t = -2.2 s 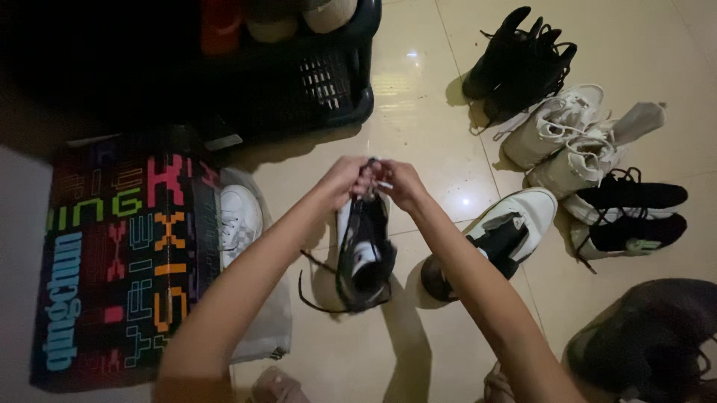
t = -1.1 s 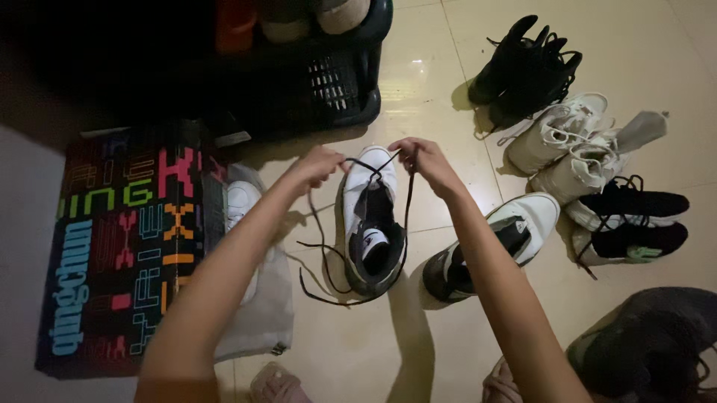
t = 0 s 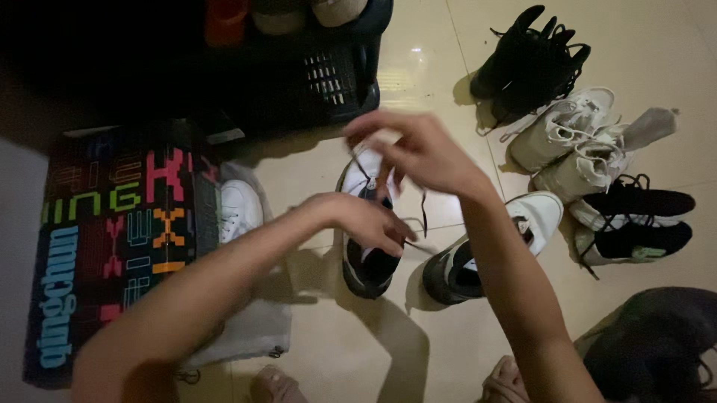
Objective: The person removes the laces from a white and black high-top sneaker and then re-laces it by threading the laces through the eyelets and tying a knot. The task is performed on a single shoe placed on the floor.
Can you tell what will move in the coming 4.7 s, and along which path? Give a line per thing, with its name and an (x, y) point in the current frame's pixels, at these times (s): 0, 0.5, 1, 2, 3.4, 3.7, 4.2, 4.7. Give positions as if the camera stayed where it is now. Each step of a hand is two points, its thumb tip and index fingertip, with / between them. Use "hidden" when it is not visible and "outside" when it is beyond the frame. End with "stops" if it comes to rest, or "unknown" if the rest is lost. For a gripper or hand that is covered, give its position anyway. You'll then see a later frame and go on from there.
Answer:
white and black high-top sneaker: (367, 229) (367, 229) (369, 224) (368, 245) stops
black shoelace: (375, 185) (317, 180) (379, 178) (378, 189) (388, 169) (392, 169) (390, 194) (391, 198)
left hand: (389, 242)/(399, 233) (266, 151)/(270, 150) (373, 196)/(369, 188) (433, 182)/(432, 167) (396, 141)/(400, 162) (399, 142)/(402, 164) (392, 164)/(386, 164) (385, 212)/(384, 209)
right hand: (377, 144)/(356, 130) (375, 216)/(371, 204) (421, 150)/(417, 139) (440, 102)/(431, 81) (406, 207)/(395, 199) (415, 211)/(399, 202) (408, 196)/(403, 202) (405, 209)/(404, 205)

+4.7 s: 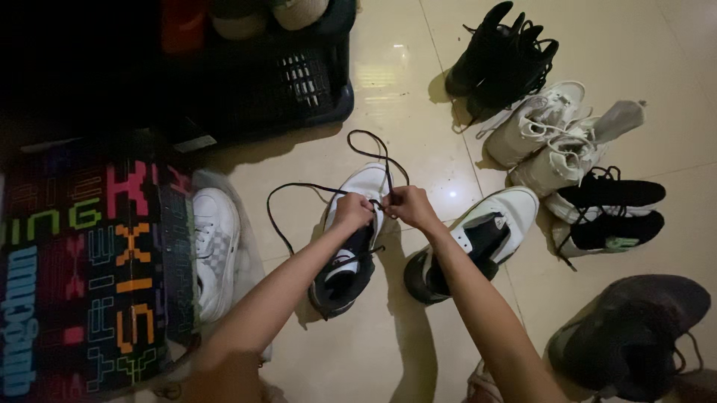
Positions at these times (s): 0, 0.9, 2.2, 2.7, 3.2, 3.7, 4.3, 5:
white and black high-top sneaker: (351, 244) (352, 245) (351, 246) (343, 243) (348, 245) (363, 226) stops
black shoelace: (375, 199) (370, 196) (375, 197) (374, 194) (372, 197) (348, 185) (338, 187) (329, 182)
left hand: (370, 213)/(370, 210) (376, 214)/(373, 208) (373, 215)/(370, 213) (358, 214)/(355, 204) (363, 214)/(357, 209) (344, 231)/(337, 230) (280, 201)/(277, 199) (371, 196)/(371, 196)
right hand: (389, 210)/(388, 206) (381, 204)/(386, 200) (377, 210)/(385, 208) (367, 220)/(375, 197) (366, 217)/(373, 220) (385, 194)/(389, 205) (387, 192)/(393, 200) (387, 190)/(393, 197)

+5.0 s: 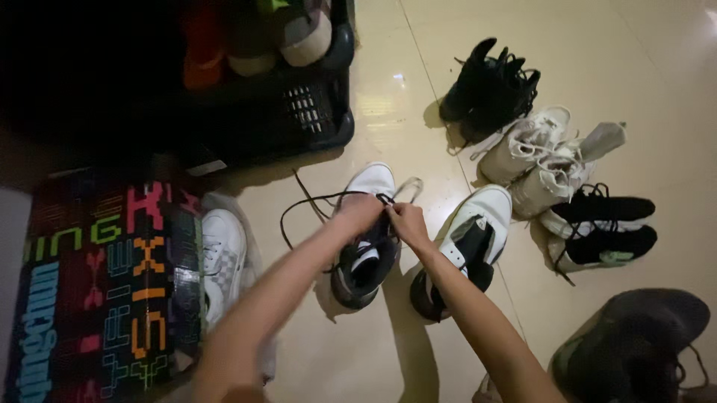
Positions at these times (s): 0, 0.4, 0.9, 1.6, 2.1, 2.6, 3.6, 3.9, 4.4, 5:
black shoelace: (330, 199) (320, 220) (307, 206) (309, 207) (304, 227) (303, 223) (316, 206) (314, 206) (336, 200) (337, 202)
left hand: (371, 212)/(371, 213) (267, 265)/(264, 260) (363, 211)/(356, 207) (368, 235)/(364, 229) (344, 203)/(338, 192) (301, 190)/(296, 201) (296, 93)/(264, 65) (297, 105)/(271, 82) (306, 105)/(287, 85) (300, 93)/(294, 94)
right hand: (387, 206)/(392, 213) (388, 204)/(393, 216) (385, 205)/(389, 216) (385, 202)/(389, 209) (382, 204)/(387, 210) (384, 204)/(391, 211) (334, 249)/(335, 236) (351, 234)/(351, 229) (349, 236)/(348, 222) (334, 205)/(332, 199)

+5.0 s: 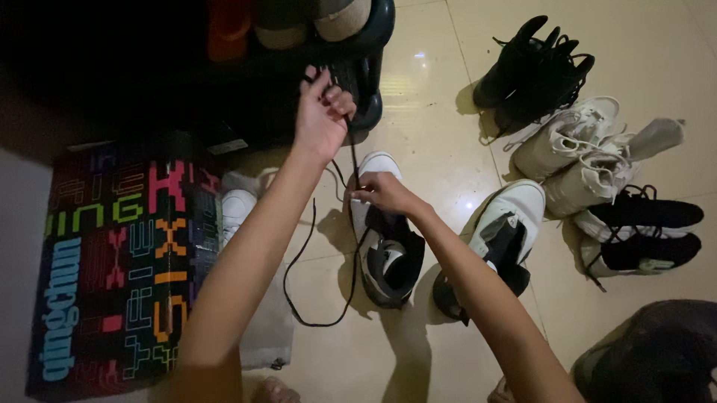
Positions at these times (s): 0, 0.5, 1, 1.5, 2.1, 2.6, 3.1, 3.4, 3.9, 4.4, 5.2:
black shoelace: (356, 190) (345, 204) (346, 204) (347, 195) (360, 196) (362, 193) (364, 194) (364, 193) (363, 193) (361, 201) (356, 202)
left hand: (325, 74)/(319, 75) (366, 171)/(372, 149) (370, 179)/(365, 174) (356, 170)/(355, 173) (365, 196)/(366, 193) (367, 194)/(362, 190) (364, 196)/(367, 193) (364, 192)/(363, 179) (364, 195)/(363, 193) (375, 213)/(360, 199) (360, 208)/(359, 200)
right hand: (353, 193)/(351, 187) (368, 181)/(367, 175) (367, 185)/(367, 171) (370, 192)/(370, 189) (379, 202)/(383, 198) (378, 205)/(376, 197) (378, 203)/(374, 196) (378, 204)/(374, 196) (381, 202)/(376, 195) (375, 207)/(372, 197) (369, 211)/(371, 205)

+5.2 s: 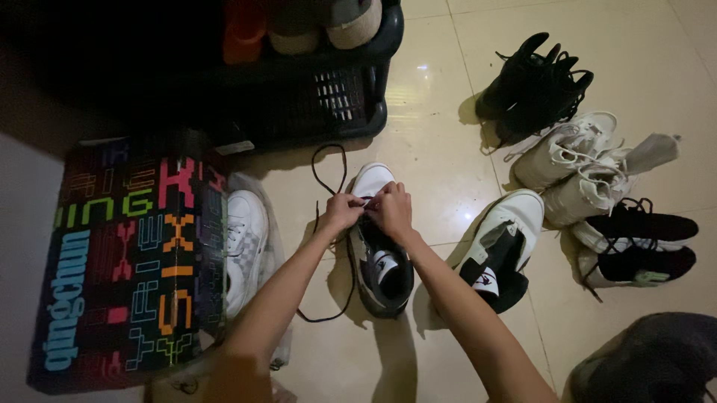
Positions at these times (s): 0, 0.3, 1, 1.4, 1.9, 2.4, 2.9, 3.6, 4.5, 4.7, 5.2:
white and black high-top sneaker: (379, 240) (377, 239) (373, 240) (367, 232) (367, 232) (364, 232) (363, 231) (365, 236) (365, 241) stops
black shoelace: (358, 204) (360, 202) (374, 203) (364, 196) (361, 194) (381, 191) (364, 194) (388, 200) (370, 206) (370, 209) (369, 212)
left hand: (362, 210)/(361, 202) (363, 209)/(363, 201) (359, 201)/(358, 188) (347, 199)/(342, 193) (351, 200)/(345, 204) (350, 199)/(344, 202) (352, 199)/(346, 205) (360, 198)/(348, 205) (348, 204)/(351, 208) (345, 208)/(348, 215) (341, 218)/(342, 224)
right hand: (371, 213)/(373, 207) (371, 206)/(377, 200) (435, 211)/(434, 204) (447, 194)/(446, 182) (383, 197)/(385, 195) (479, 180)/(484, 169) (374, 193)/(378, 192) (478, 221)/(483, 219) (394, 215)/(394, 215) (396, 220)/(397, 221) (385, 235)/(385, 238)

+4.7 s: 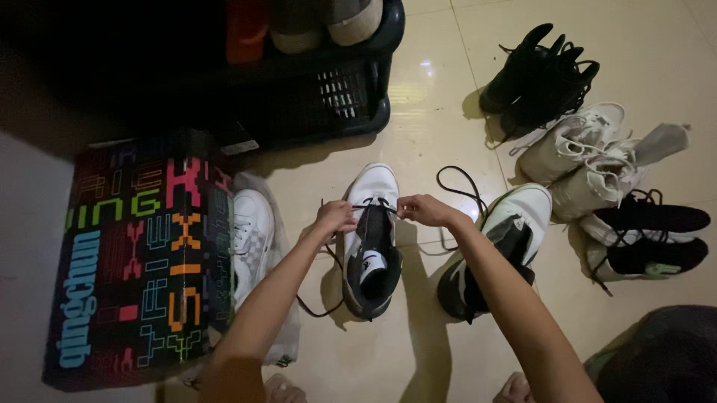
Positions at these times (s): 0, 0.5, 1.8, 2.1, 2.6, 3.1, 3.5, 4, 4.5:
black shoelace: (375, 205) (374, 208) (373, 205) (374, 205) (387, 203) (392, 193) (394, 193) (390, 193) (373, 180)
left hand: (350, 205)/(353, 212) (347, 215)/(348, 221) (343, 199)/(341, 208) (358, 197)/(348, 197) (394, 230)/(379, 218) (380, 229)/(379, 216) (380, 221)/(378, 213) (405, 165)/(408, 171) (317, 60)/(324, 77)
right hand: (401, 215)/(403, 216) (390, 230)/(390, 233) (395, 221)/(395, 223) (399, 213)/(400, 220) (414, 201)/(414, 208) (539, 126)/(532, 131) (553, 128)/(536, 119) (442, 165)/(436, 172) (470, 179)/(465, 188)

